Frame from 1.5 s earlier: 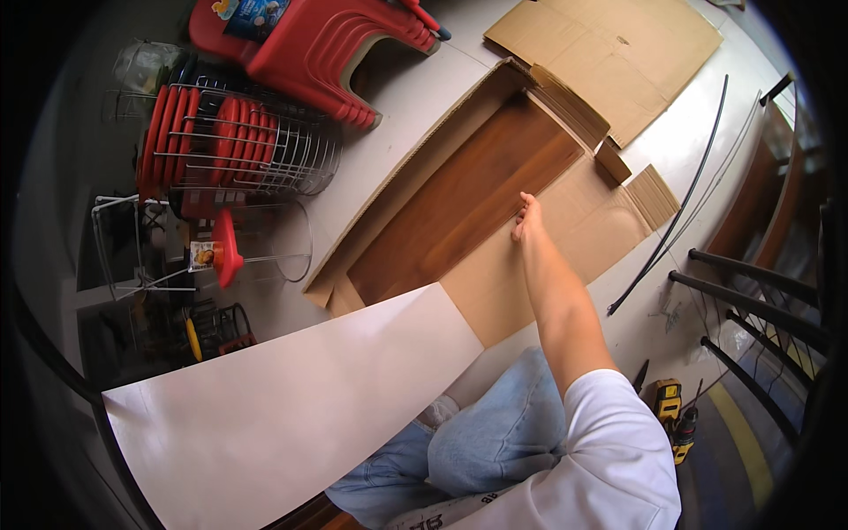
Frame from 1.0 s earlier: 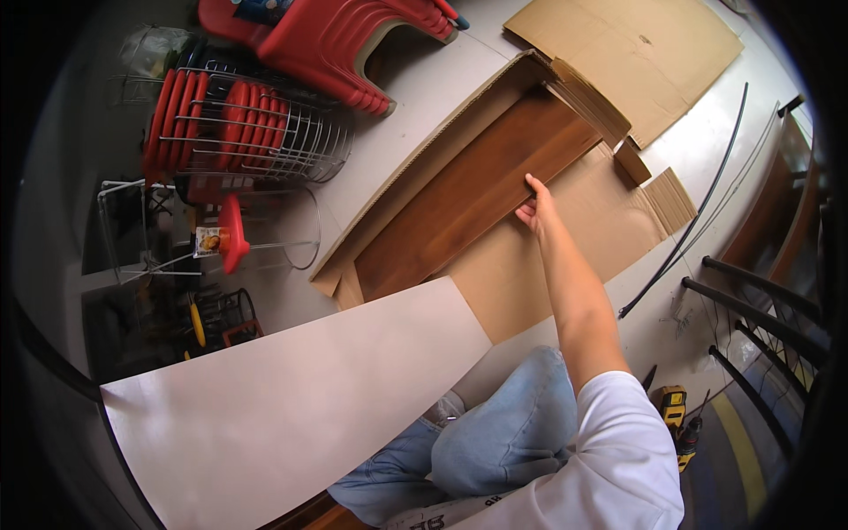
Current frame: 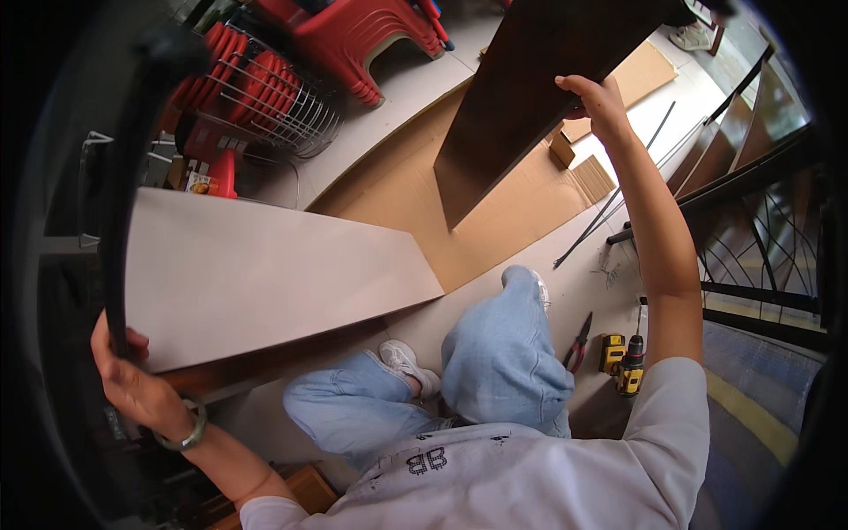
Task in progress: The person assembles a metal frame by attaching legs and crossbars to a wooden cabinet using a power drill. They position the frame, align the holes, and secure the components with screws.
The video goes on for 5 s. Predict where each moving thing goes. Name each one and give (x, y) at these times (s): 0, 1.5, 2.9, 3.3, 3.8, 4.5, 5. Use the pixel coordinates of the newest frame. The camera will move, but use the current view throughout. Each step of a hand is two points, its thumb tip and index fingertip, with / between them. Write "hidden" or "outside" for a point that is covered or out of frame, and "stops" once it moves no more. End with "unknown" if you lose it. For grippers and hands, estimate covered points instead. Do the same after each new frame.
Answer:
brown wooden shelf board: (530, 86) (393, 128) (373, 140) (372, 134) (374, 127) (371, 133) (361, 138)
left hand: (103, 364)/(119, 300) (176, 188)/(149, 153) (173, 197)/(152, 159) (169, 197)/(148, 151) (177, 194)/(155, 146) (168, 187)/(147, 144) (167, 193)/(137, 159)
right hand: (560, 79)/(558, 77) (409, 174)/(417, 174) (395, 179)/(377, 149) (396, 195)/(383, 161) (402, 194)/(382, 158) (402, 197)/(384, 164) (395, 199)/(384, 164)

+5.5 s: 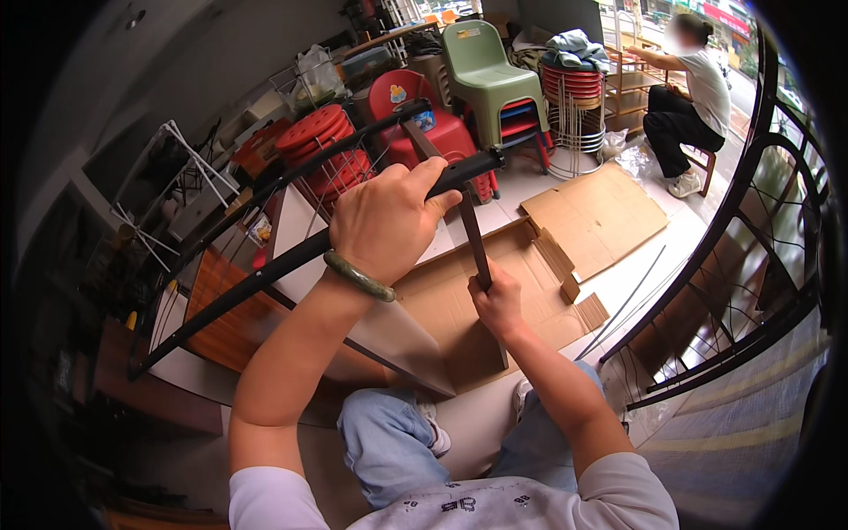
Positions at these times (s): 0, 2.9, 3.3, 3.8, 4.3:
brown wooden shelf board: (470, 236) (478, 271) stops
right hand: (478, 279)/(475, 258) (586, 391)/(586, 387) (586, 276)/(581, 271) (474, 144)/(466, 137) (475, 153)/(467, 149)

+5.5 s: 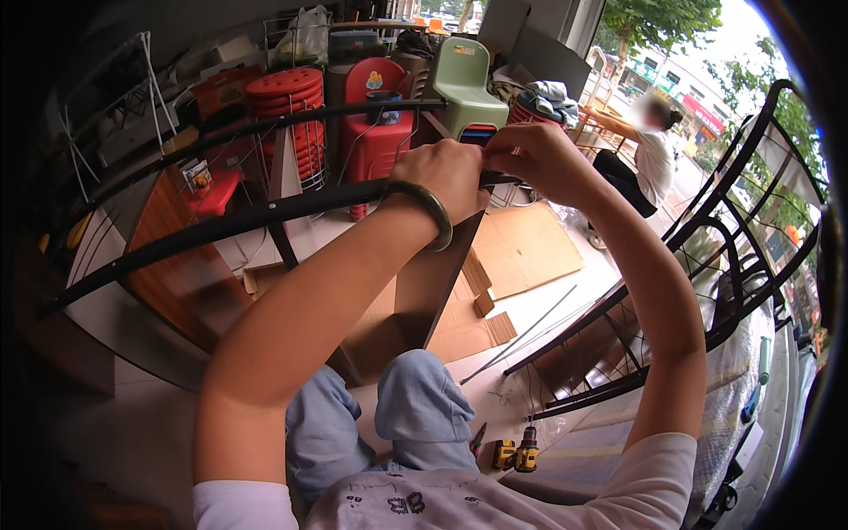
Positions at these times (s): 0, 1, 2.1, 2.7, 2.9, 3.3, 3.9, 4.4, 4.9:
left hand: (482, 195)/(474, 169) (470, 196)/(464, 162) (467, 196)/(457, 176) (470, 196)/(461, 172) (470, 194)/(463, 169) (475, 200)/(462, 172) (484, 177)/(486, 140) outside outside
right hand: (493, 163)/(490, 159) (479, 151)/(479, 151) (487, 159)/(481, 158) (481, 157)/(485, 159) (485, 158)/(491, 159) (479, 159)/(494, 163) (482, 163)/(488, 159) (545, 265)/(539, 254) (523, 216)/(516, 210)

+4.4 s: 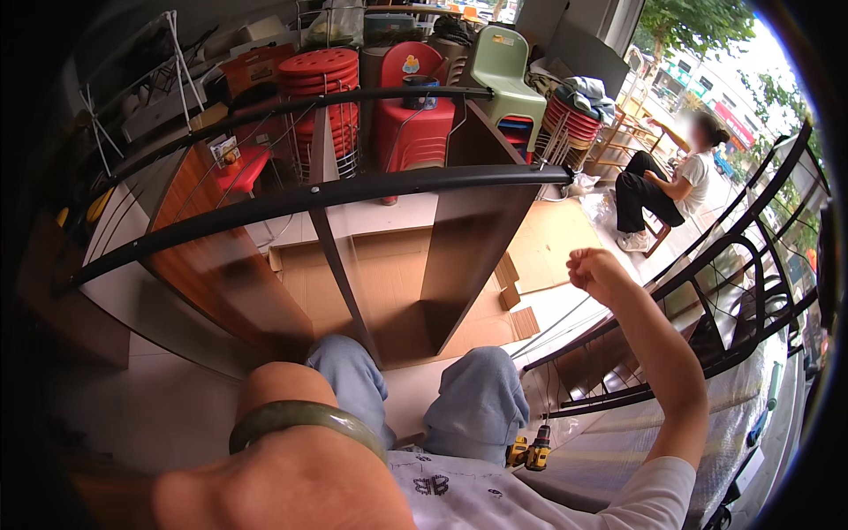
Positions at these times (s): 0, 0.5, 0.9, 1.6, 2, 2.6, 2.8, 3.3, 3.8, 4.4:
small silver screw: hidden hidden (551, 118) (466, 84) (455, 85) (452, 82) (452, 81) hidden hidden hidden
left hand: outside outside (470, 59)/(441, 54) (462, 89)/(453, 101) (458, 88)/(453, 100) (447, 90)/(451, 100) (447, 89)/(452, 98) (450, 90)/(451, 98) (452, 88)/(451, 97) (459, 91)/(461, 99)
right hand: (577, 264)/(572, 252) (560, 212)/(553, 206) (556, 123)/(550, 116) (475, 80)/(471, 82) (463, 84)/(461, 87) (467, 85)/(465, 85) (471, 90)/(468, 89) (464, 86)/(455, 84) (463, 87)/(459, 83) (462, 80)/(459, 79)

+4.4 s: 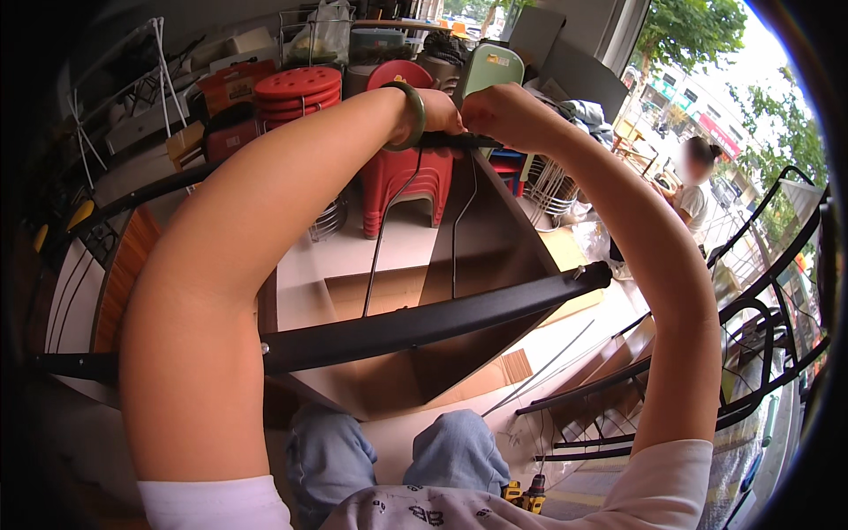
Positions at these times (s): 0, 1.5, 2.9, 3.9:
left hand: (465, 135)/(467, 145) (456, 139)/(462, 142) (468, 157)/(466, 149) (465, 162)/(462, 150)
right hand: (470, 122)/(466, 119) (475, 127)/(479, 124) (474, 126)/(477, 120) (465, 124)/(494, 131)

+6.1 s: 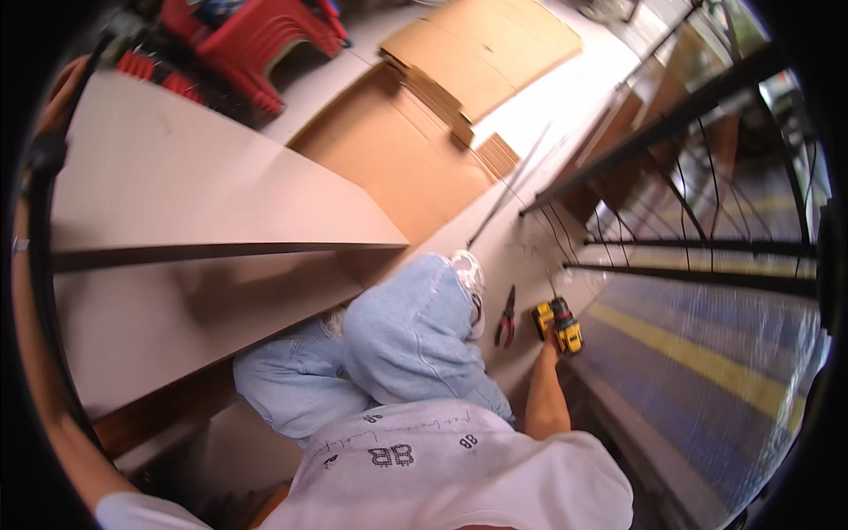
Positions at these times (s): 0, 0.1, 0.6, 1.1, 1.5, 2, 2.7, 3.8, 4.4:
yellow and black cordless drill: (559, 326) (559, 312) (640, 281) hidden hidden hidden hidden hidden hidden
right hand: (553, 326)/(560, 326) (546, 316)/(558, 313) (625, 305)/(655, 258) unknown

